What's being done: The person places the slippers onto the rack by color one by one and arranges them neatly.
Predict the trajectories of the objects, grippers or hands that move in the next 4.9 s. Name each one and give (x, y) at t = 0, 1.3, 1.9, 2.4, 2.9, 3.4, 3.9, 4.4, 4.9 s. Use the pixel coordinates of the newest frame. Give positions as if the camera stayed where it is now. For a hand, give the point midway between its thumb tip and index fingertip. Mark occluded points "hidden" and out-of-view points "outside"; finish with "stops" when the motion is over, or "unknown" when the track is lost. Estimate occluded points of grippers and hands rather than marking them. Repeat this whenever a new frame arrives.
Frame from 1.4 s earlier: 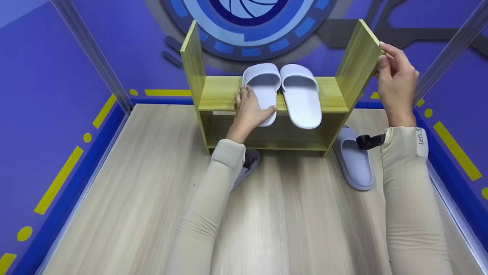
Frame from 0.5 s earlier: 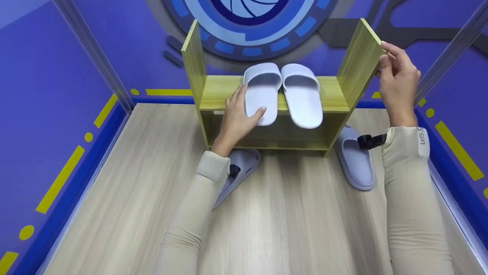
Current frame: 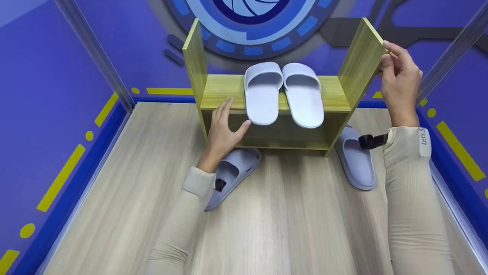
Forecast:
left hand: (244, 112) (233, 165) (233, 174) (230, 177) stops

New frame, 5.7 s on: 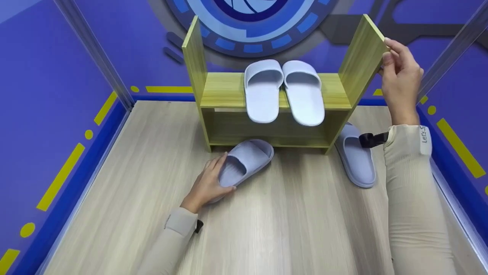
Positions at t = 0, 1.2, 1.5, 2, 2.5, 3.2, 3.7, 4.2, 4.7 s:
gray-purple slipper: (241, 167) (248, 153) (251, 150) (254, 145) (256, 142) (257, 141) (258, 138) stops
left hand: (233, 172) (244, 159) (247, 156) (252, 151) (254, 147) (256, 147) (259, 144) (260, 140) (261, 137)

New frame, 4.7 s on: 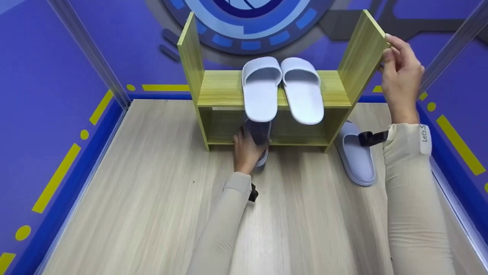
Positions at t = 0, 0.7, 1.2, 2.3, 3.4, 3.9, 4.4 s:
left hand: (260, 136) (261, 131) (257, 134) (225, 119) (184, 49) (188, 46) (188, 47)
right hand: (386, 47) (386, 47) (388, 47) (374, 100) (359, 138) (357, 144) (359, 147)

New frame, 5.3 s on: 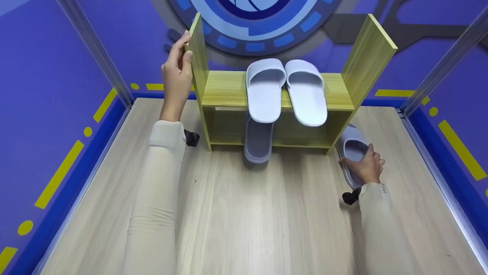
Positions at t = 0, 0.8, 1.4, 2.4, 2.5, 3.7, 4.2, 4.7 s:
gray-purple slipper: (355, 156) (353, 165) (350, 179) (350, 191) (350, 191) (335, 182) (322, 166) (308, 151)
right hand: (359, 156) (357, 166) (355, 179) (357, 192) (357, 193) (341, 183) (328, 167) (313, 153)

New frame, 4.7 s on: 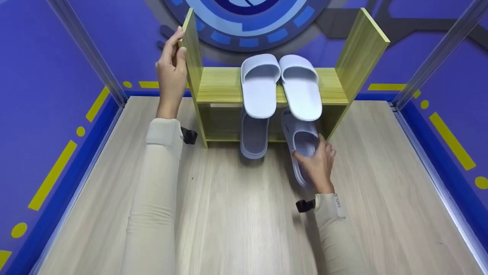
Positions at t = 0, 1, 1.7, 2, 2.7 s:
gray-purple slipper: (303, 146) (288, 131) (284, 128) stops
right hand: (309, 147) (290, 131) (286, 126) stops

